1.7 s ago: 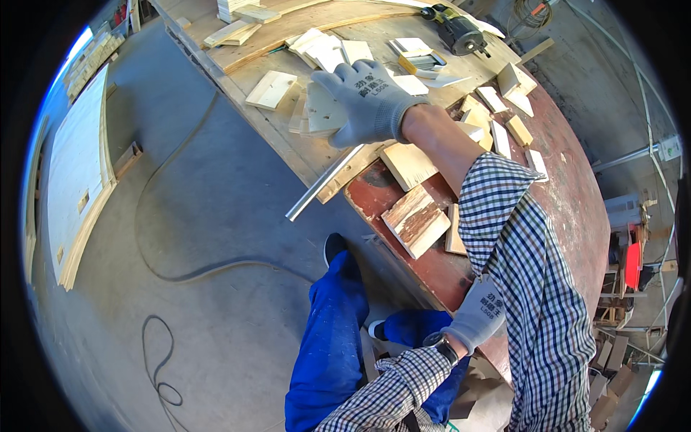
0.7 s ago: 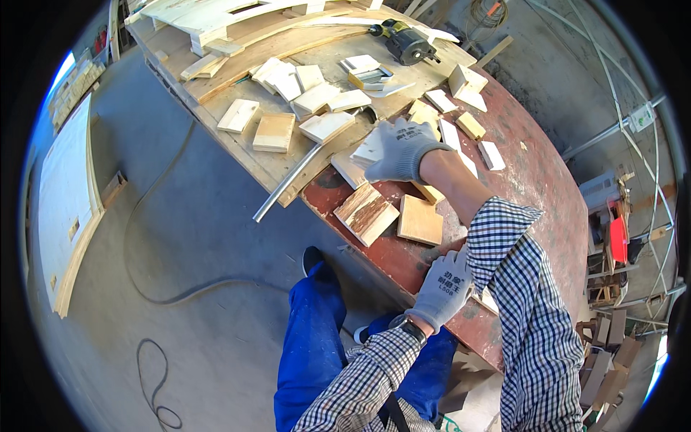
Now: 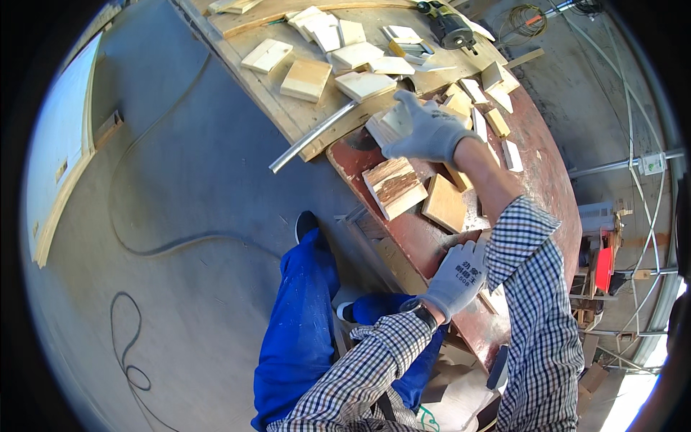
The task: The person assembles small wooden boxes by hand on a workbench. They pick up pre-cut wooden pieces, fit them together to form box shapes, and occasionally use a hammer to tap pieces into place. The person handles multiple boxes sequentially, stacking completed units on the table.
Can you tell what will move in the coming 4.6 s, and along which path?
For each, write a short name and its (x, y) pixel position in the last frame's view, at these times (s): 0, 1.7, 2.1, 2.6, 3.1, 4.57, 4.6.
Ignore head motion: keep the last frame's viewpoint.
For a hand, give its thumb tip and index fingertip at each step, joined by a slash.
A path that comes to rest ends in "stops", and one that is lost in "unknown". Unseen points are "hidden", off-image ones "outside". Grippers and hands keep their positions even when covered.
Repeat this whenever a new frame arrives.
white rectangular wood block: (512, 156) (512, 156) (512, 156) (497, 146) (510, 165) (514, 157) (514, 157)
cream square plywood piece: hidden hidden (435, 122) (451, 142) (451, 142) (446, 141) (446, 140)
left hand: (476, 269)/(478, 254) (464, 280)/(469, 260) (461, 277)/(470, 249) (470, 274)/(479, 235) (475, 276)/(477, 233) (460, 276)/(479, 238) (459, 276)/(478, 239)
right hand: (386, 156)/(400, 96) (402, 146)/(433, 136) (427, 146)/(444, 111) (517, 174)/(518, 139) (534, 195)/(539, 163) (438, 160)/(456, 126) (437, 163)/(455, 128)

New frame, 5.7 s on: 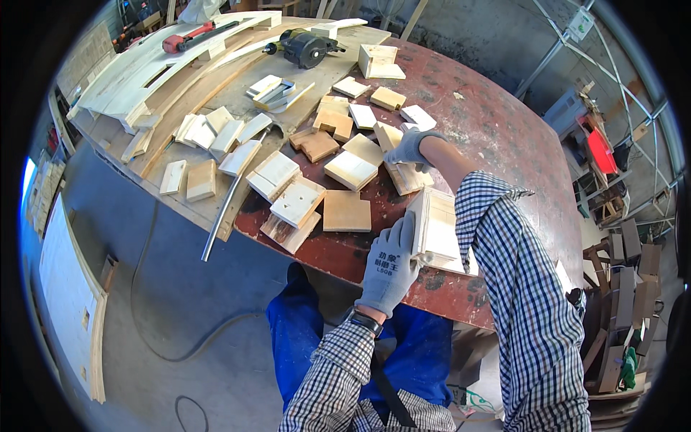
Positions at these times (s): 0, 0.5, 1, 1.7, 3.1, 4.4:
notched cream wood block: (389, 137) (417, 139) stops
light square plywood piece: (351, 168) (340, 164) (338, 147) (510, 223) (477, 288) (453, 293)
tan square plywood piece: hidden hidden hidden (553, 233) (528, 293) (469, 293)
cream square plywood piece: hidden hidden hidden (552, 222) (521, 290) (450, 287)
left hand: (425, 253)/(409, 214) (417, 254)/(409, 219) (420, 253)/(406, 215) (414, 251)/(399, 211) (418, 250)/(389, 210) (420, 250)/(387, 210)
right hand: (386, 159)/(404, 146) (336, 188)/(358, 144) (342, 176)/(352, 158) (555, 234)/(512, 220) (514, 317)/(487, 279) (456, 321)/(468, 278)

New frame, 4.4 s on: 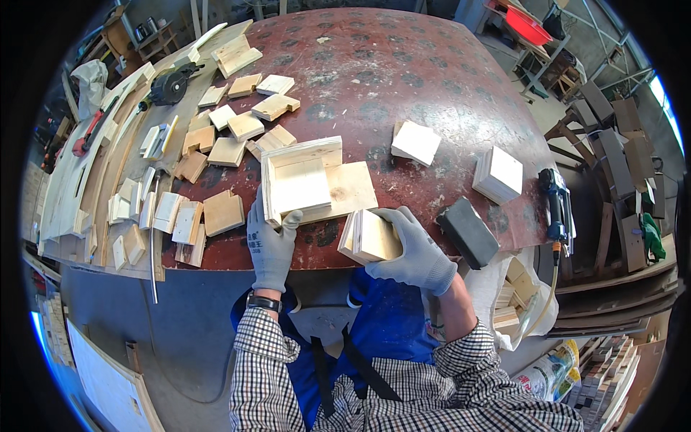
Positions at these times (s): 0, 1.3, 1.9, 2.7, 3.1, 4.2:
light square plywood piece: (377, 235) (351, 241) (409, 196) (385, 198) (385, 200) (307, 178)
right hand: (371, 268)/(375, 214) (359, 262)/(349, 211) (430, 190)/(392, 189) (402, 229)/(391, 174) (400, 234)/(395, 174) (308, 185)/(330, 181)

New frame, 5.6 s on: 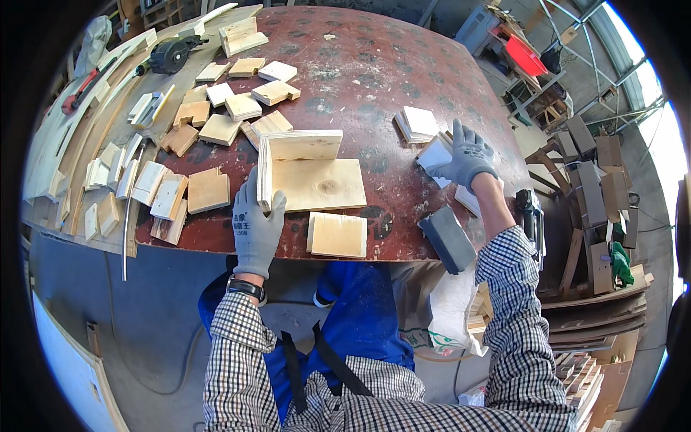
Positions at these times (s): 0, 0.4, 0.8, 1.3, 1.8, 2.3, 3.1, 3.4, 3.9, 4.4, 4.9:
plywood corner jig: (308, 173) (306, 172) (308, 172) (309, 171) (308, 171) (299, 162) (300, 166) (301, 167) (302, 167) (300, 168) (305, 165)
tan square plywood piece: (337, 233) (337, 233) (337, 233) (350, 138) (325, 231) (322, 189) (292, 175) (290, 175) (292, 174) (290, 174) (297, 174)
cream square plywood piece: hidden hidden hidden (332, 235) (312, 243) (302, 210) (292, 204) (287, 204) (290, 203) hidden hidden
left hand: (280, 195)/(259, 168) (281, 195)/(258, 167) (283, 197)/(258, 168) (281, 198)/(258, 166) (278, 199)/(259, 167) (277, 198)/(257, 168) (271, 203)/(259, 169) (278, 207)/(265, 176) (278, 207)/(263, 177) (284, 206)/(260, 181) (296, 199)/(278, 177)
right hand: (433, 176)/(454, 126) (438, 164)/(456, 135) (358, 271)/(342, 214) (345, 163)/(365, 139) (339, 262)/(337, 213) (327, 224)/(340, 173) (305, 204)/(318, 162) (298, 208)/(317, 171) (305, 210)/(319, 173) (303, 206)/(316, 168) (314, 201)/(324, 163)

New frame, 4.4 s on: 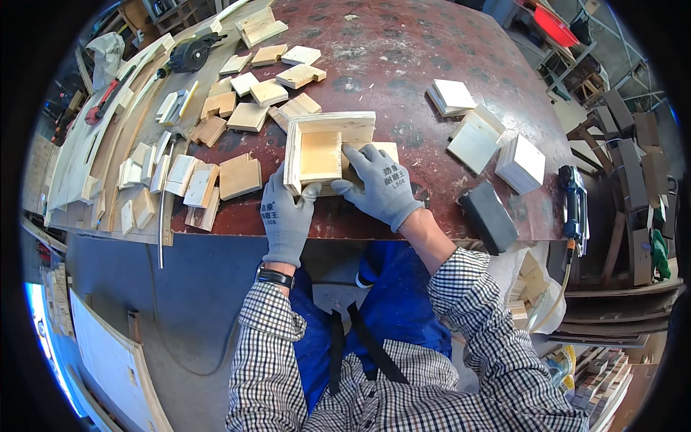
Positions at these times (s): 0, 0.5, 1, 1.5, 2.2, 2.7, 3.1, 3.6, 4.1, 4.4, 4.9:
tan square plywood piece: (321, 154) (330, 153) (339, 147) (338, 149) (339, 148) (339, 148) (340, 148) (339, 148) (336, 149) (329, 153) (330, 154)
left hand: (317, 187)/(292, 163) (329, 179)/(309, 158) (329, 180)/(302, 154) stops
right hand: (337, 185)/(349, 147) (348, 180)/(356, 141) (358, 174)/(358, 139) (357, 174)/(357, 140) (357, 174)/(358, 141) (358, 173)/(359, 140) (359, 174)/(359, 141) (359, 173)/(358, 140) (354, 178)/(360, 143) (344, 184)/(353, 147) (346, 183)/(353, 148)

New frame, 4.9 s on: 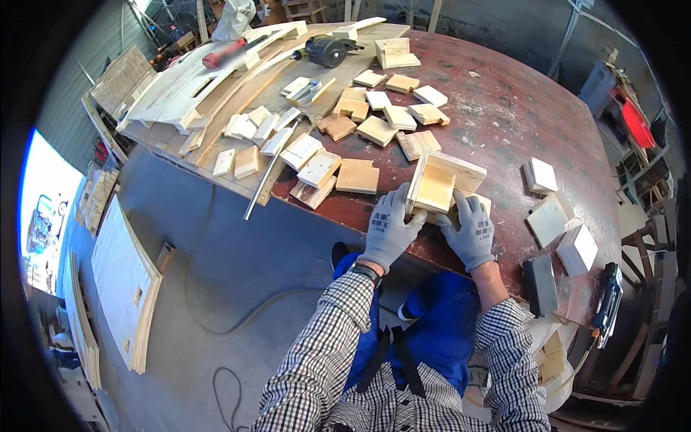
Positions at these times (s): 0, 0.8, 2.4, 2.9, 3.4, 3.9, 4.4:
right hand: (440, 218)/(456, 192) (448, 216)/(459, 188) (454, 217)/(462, 190) (458, 217)/(462, 189) (464, 217)/(465, 188) stops

